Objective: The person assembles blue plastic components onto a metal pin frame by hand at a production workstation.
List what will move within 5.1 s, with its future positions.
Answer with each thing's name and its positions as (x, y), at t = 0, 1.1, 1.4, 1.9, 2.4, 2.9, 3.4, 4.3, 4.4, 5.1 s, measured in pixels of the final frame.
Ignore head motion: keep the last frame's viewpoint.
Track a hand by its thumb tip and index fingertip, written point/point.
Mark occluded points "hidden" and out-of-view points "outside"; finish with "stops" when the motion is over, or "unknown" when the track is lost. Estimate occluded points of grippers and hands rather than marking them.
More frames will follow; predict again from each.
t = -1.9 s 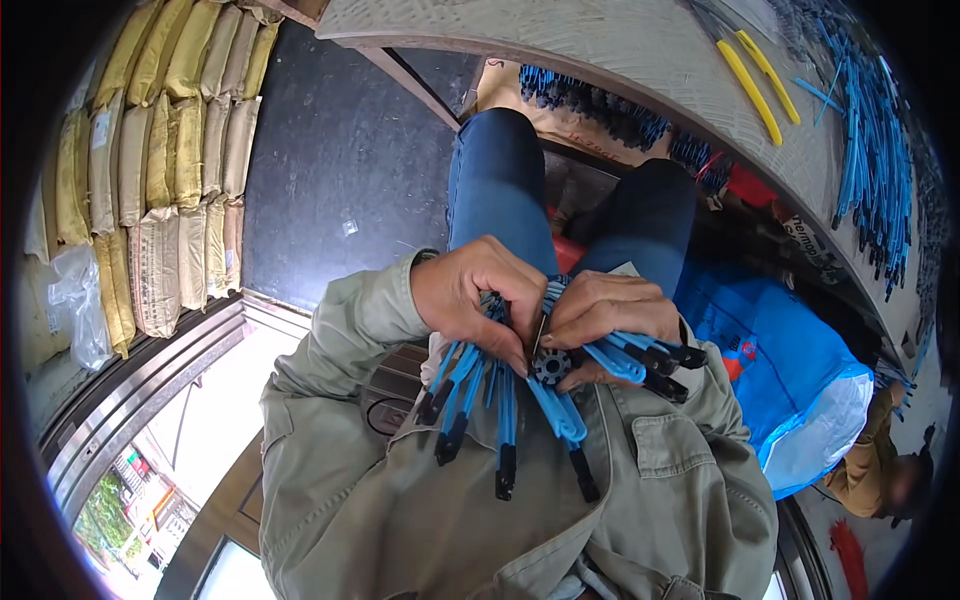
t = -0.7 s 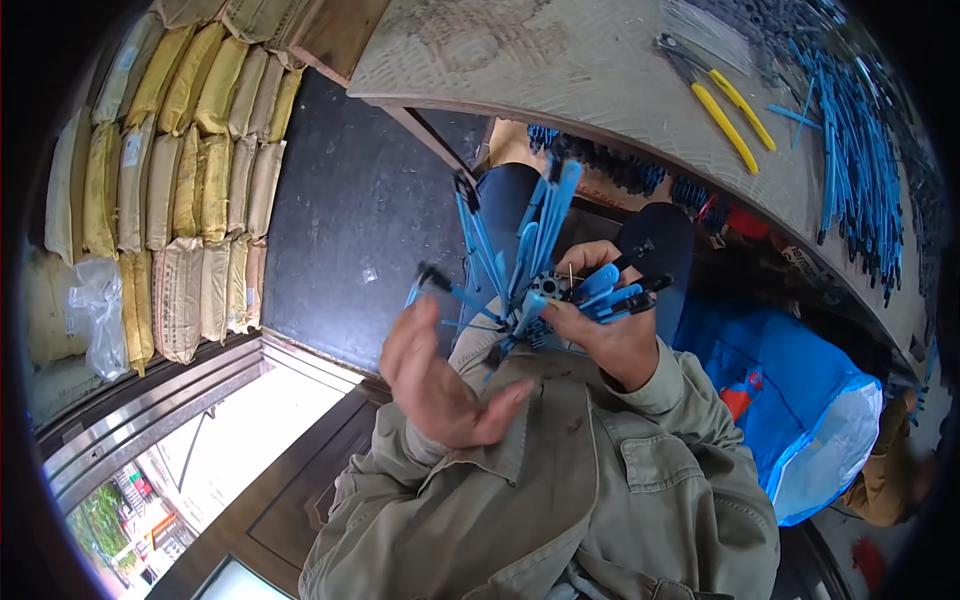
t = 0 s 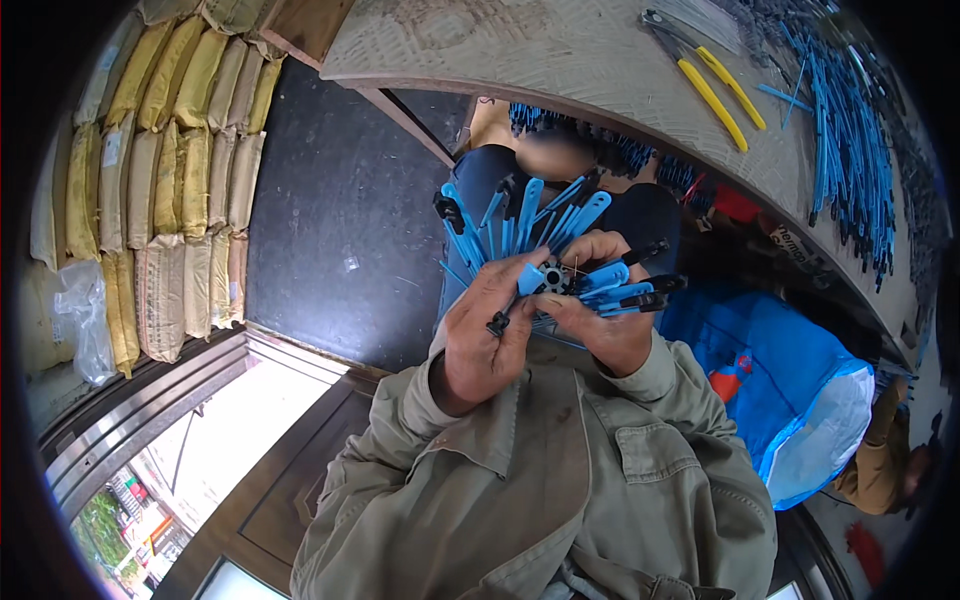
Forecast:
blue umbrella rib assembly with hub: (552, 273) (570, 315) (522, 321) (491, 362) (498, 351) (495, 260) (508, 292) (520, 303) stops
yellow-handled pliers: (702, 72) (702, 72) (702, 72) (702, 72) (702, 72) (688, 66) (700, 203) (632, 266) (637, 260) (610, 287)
left hand: (517, 297)/(531, 249) (561, 350)/(562, 288) (536, 367)/(531, 295) (517, 404)/(514, 330) (530, 371)/(514, 325) (528, 282)/(511, 260) (550, 321)/(545, 284) (560, 342)/(556, 287) (556, 340)/(553, 285) (549, 339)/(547, 281)
right hand: (541, 309)/(569, 256) (568, 353)/(588, 298) (593, 349)/(562, 289) (519, 367)/(512, 354) (524, 349)/(525, 341) (707, 107)/(721, 111) (687, 214)/(677, 196) (625, 266)/(643, 284) (626, 259)/(643, 277) (629, 295)/(621, 282)

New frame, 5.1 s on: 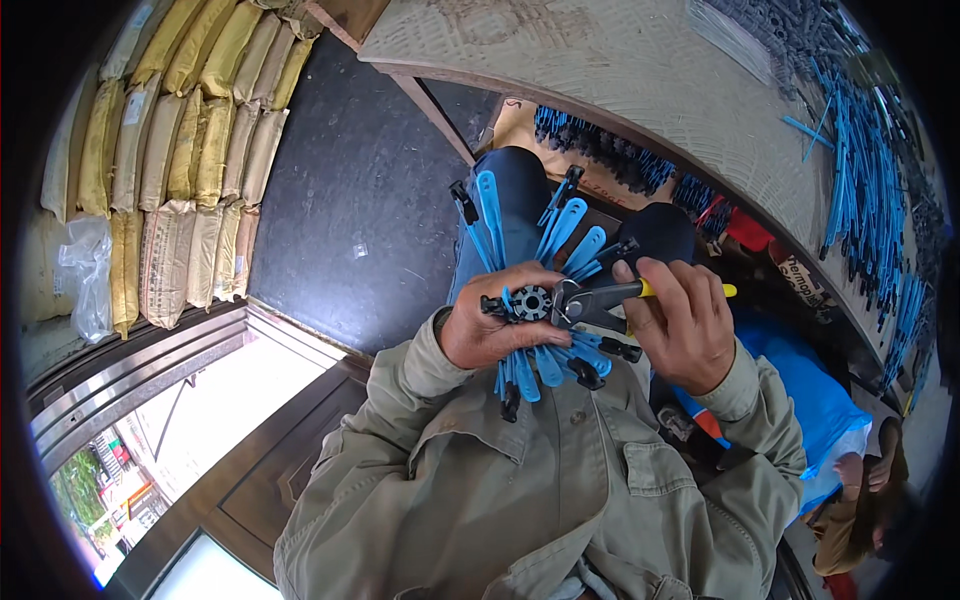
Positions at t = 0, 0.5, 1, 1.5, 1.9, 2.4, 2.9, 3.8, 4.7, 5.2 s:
blue umbrella rib assembly with hub: (531, 301) (540, 320) (519, 331) (526, 328) (527, 329) (535, 329) (541, 347) (550, 350) (550, 347) (542, 341)
yellow-handled pliers: (627, 297) (633, 338) (604, 349) (615, 324) (625, 332) (623, 357) (620, 380) (619, 390) (623, 382) (611, 374)
left hand: (561, 342)/(565, 284) (558, 375)/(577, 298) (549, 381)/(566, 313) (569, 375)/(579, 298) (574, 381)/(588, 299) (568, 389)/(594, 318) (557, 412)/(592, 338) (543, 425)/(600, 343) (543, 425)/(601, 341) (538, 421)/(590, 336)
right hand: (643, 308)/(637, 294) (654, 370)/(655, 336) (640, 377)/(636, 354) (656, 313)/(644, 286) (654, 342)/(658, 319) (646, 388)/(652, 343) (658, 416)/(638, 377) (649, 427)/(614, 433) (660, 413)/(606, 398) (634, 406)/(602, 405)

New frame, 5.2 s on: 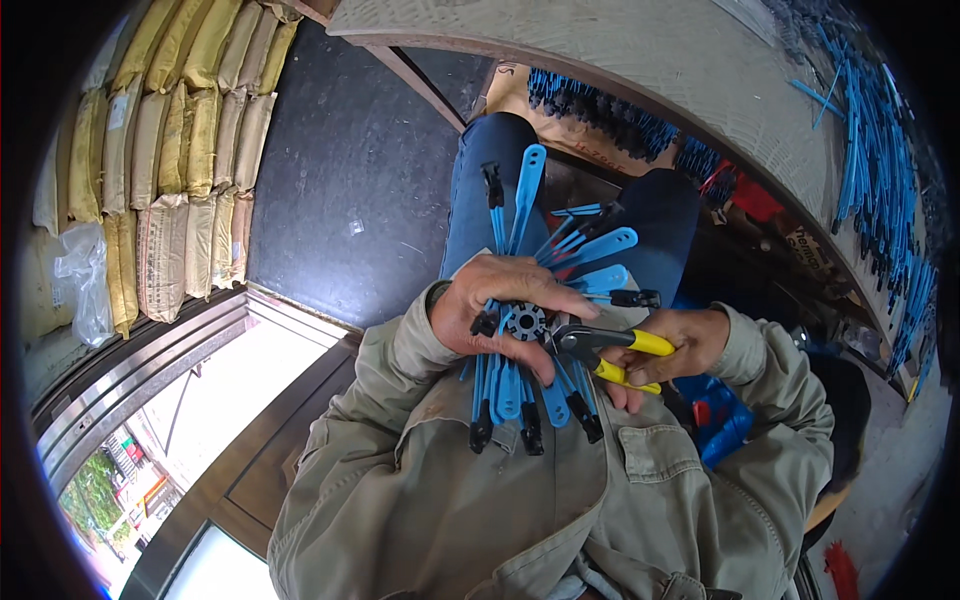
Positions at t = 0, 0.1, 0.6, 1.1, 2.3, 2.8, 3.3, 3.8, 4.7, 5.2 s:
blue umbrella rib assembly with hub: (525, 319) (525, 321) (533, 312) (530, 321) (519, 265) (452, 186) outside outside stops
yellow-handled pliers: (607, 351) (603, 352) (599, 362) (596, 368) (606, 313) (744, 74) (737, 60) (752, 69) (730, 62) (768, 90)
left hand: (526, 404)/(582, 312) (527, 403)/(582, 312) (529, 394)/(582, 313) (522, 407)/(573, 320) (566, 331)/(560, 261) (451, 215)/(449, 170) outside unknown
right hand: (632, 385)/(599, 384) (624, 386)/(602, 392) (611, 401)/(592, 400) (600, 406)/(591, 403) (636, 343)/(612, 295) (744, 109)/(769, 77) (753, 98)/(764, 87) (774, 106)/(779, 101) (754, 91)/(760, 98) (856, 145)/(859, 142)

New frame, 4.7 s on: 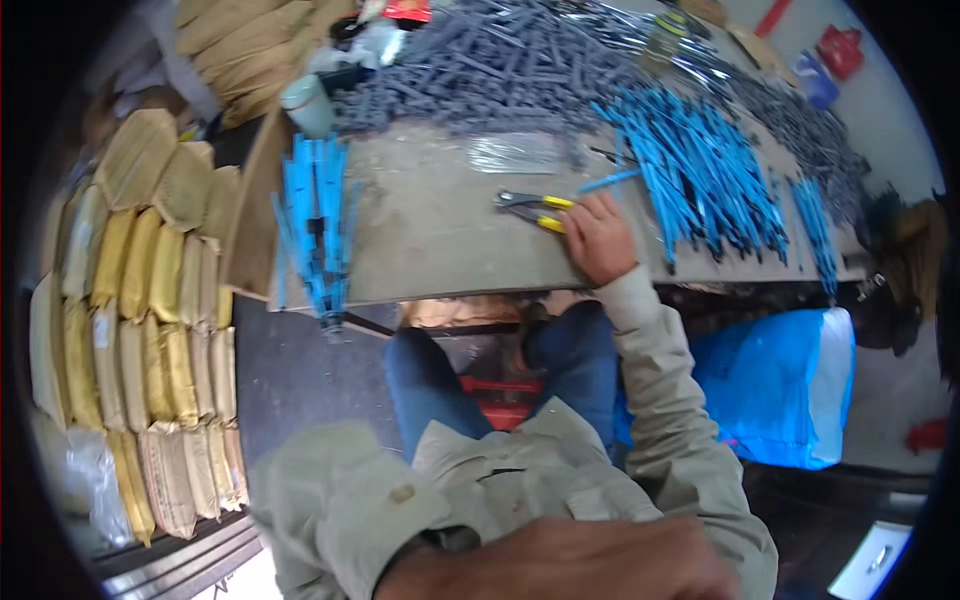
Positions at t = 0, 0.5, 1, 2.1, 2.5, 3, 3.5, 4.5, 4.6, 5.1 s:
yellow-handled pliers: (537, 208) (570, 212) stops
bunch of blue ribs with black tips: hidden (663, 169) (664, 125) (483, 331) (474, 328) (508, 346) (499, 305) (505, 346) (488, 341) (477, 305)
left hand: outside (662, 506)/(676, 467) (488, 407)/(486, 401) (464, 278)/(479, 274) (452, 287)/(451, 288) (491, 312)/(511, 312) (466, 280)/(477, 270) (508, 322)/(524, 325) (490, 314)/(506, 317) (490, 296)/(477, 276)
right hand: (565, 216)/(573, 218) (655, 193)/(656, 189) (659, 151)/(675, 146) (649, 168)/(650, 170) (656, 168)/(668, 166) (739, 183)/(730, 178) (563, 361)/(564, 348) (636, 216)/(652, 209) (636, 244)/(647, 239) (535, 345)/(546, 335)

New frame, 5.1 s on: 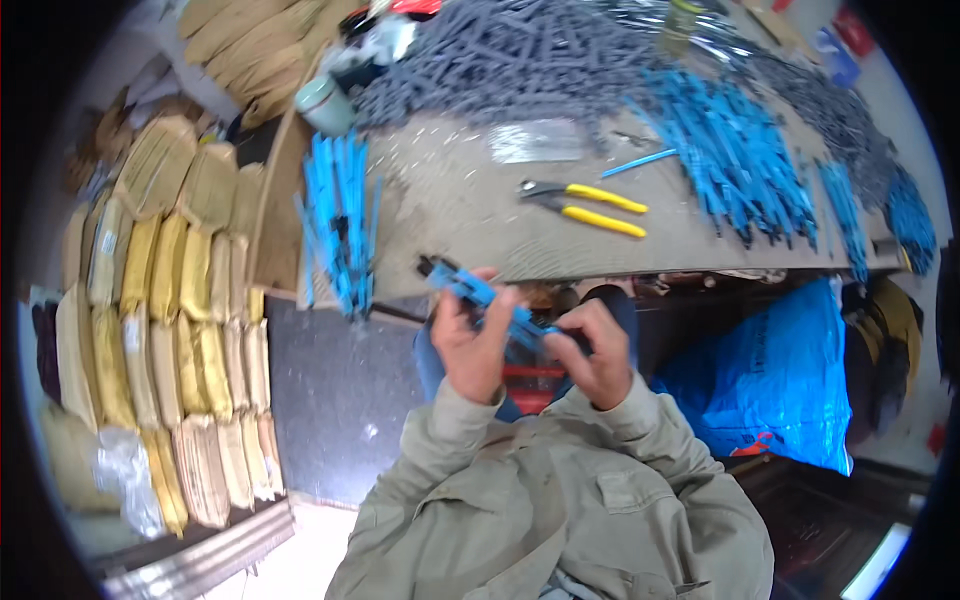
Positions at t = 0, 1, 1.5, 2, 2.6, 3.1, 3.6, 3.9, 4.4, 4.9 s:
bunch of blue ribs with black tips: (487, 303) (512, 341) (506, 333) (511, 347) (522, 351) (487, 316) (462, 319) (483, 325) (479, 330) (463, 322)
left hand: (499, 294)/(486, 275) (502, 347)/(524, 338) (501, 324)/(527, 327) (507, 335)/(532, 348) (518, 330)/(545, 349) (470, 283)/(488, 258) (460, 295)/(443, 280) (475, 301)/(464, 277) (453, 292)/(473, 276) (446, 281)/(449, 272)
right hand: (549, 339)/(559, 328) (678, 147)/(683, 138) (710, 150)/(725, 149) (671, 177)/(681, 160) (706, 128)/(695, 116) (628, 293)/(607, 263) (573, 339)/(567, 315) (649, 180)/(653, 184) (638, 219)/(648, 219) (589, 356)/(590, 345)

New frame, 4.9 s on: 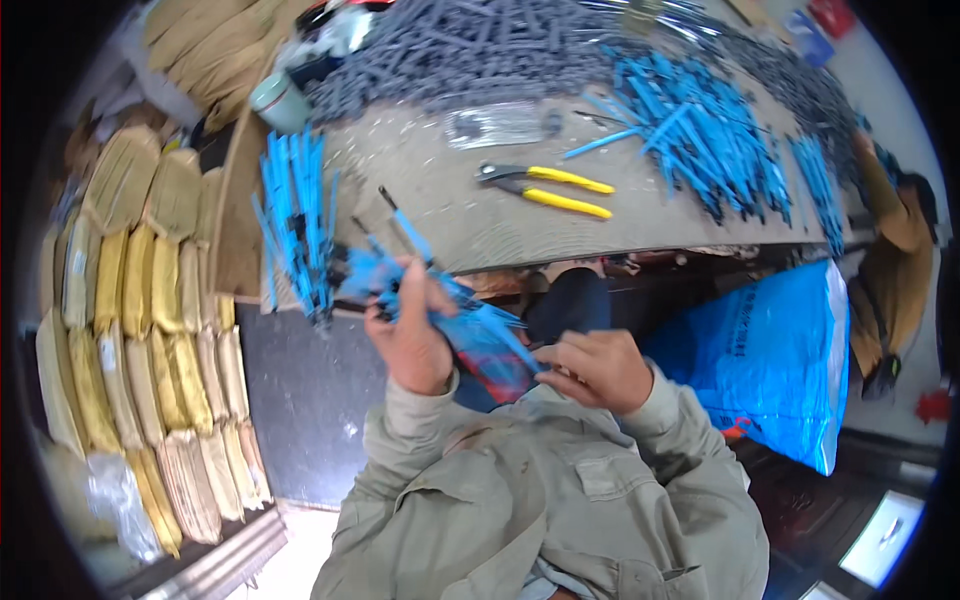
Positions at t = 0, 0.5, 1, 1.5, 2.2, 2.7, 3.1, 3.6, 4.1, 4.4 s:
yellow-handled pliers: (546, 187) (546, 187) (546, 187) (546, 187) (546, 187) (546, 187) (546, 187) (546, 187) (551, 184) (608, 192)
bunch of blue ribs with black tips: (439, 312) (487, 331) (502, 319) (510, 306) (476, 336) (499, 339) (499, 330) (514, 302) (473, 335) (454, 336)
left hand: (420, 270)/(424, 261) (445, 316)/(462, 294) (503, 295)/(523, 293) (487, 283)/(504, 265) (462, 352)/(469, 318) (503, 327)/(511, 307) (504, 306)/(508, 284) (505, 271)/(508, 254) (477, 339)/(469, 309) (467, 352)/(453, 327)
right hand: (571, 345)/(571, 334) (704, 101)/(712, 106) (845, 254)/(833, 240) (577, 328)/(565, 344) (676, 121)/(684, 123) (735, 78)/(729, 79) (785, 216)/(769, 209) (604, 338)/(591, 335) (579, 210)/(584, 177) (633, 214)/(638, 187)

